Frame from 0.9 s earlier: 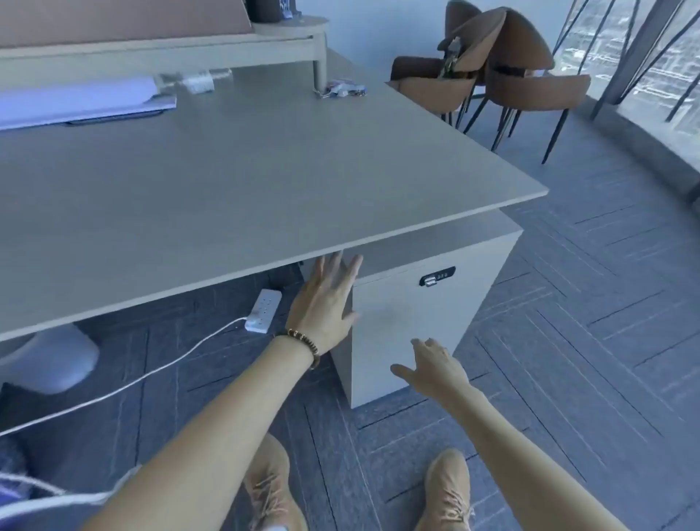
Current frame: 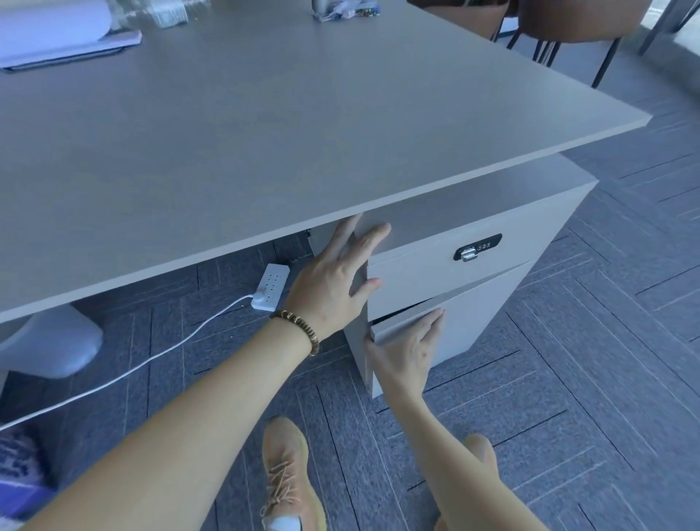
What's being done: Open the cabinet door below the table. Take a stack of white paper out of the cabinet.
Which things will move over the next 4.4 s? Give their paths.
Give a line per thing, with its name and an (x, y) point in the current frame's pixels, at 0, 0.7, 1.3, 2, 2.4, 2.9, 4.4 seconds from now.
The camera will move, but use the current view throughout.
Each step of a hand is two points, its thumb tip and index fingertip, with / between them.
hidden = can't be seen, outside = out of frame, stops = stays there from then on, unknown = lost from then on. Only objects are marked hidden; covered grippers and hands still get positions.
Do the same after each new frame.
grey cabinet door: (454, 325) (472, 371) (509, 372) (554, 353) (580, 368) stops
left hand: (378, 278)/(385, 224) (356, 292)/(380, 226) (360, 304)/(384, 220) (370, 312)/(383, 231) (433, 401)/(423, 361) (408, 367)/(402, 348) (390, 355)/(376, 359)
right hand: (364, 332)/(441, 309) (477, 441)/(479, 394) (576, 471)/(575, 421) (576, 427)/(611, 378) (547, 415)/(561, 398) (449, 361)/(456, 350) (431, 339)/(429, 335)

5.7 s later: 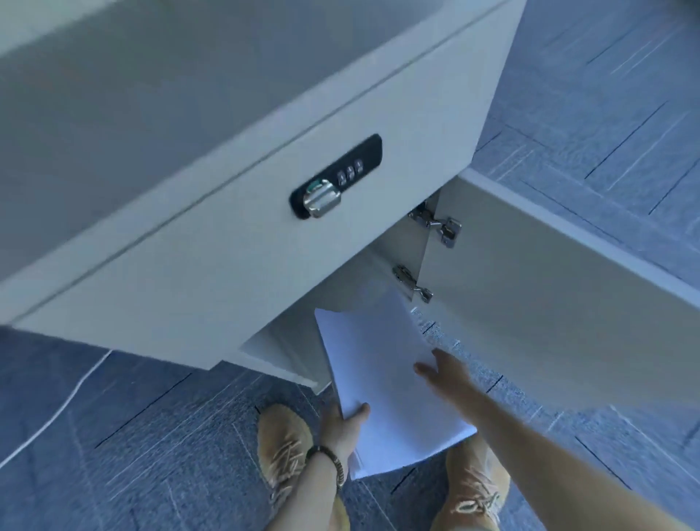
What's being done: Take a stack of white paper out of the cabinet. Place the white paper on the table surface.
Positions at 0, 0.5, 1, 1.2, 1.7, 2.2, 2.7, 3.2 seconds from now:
stack of white paper: (388, 385) hidden hidden hidden hidden hidden hidden outside
left hand: (372, 404)/(356, 397) outside unknown

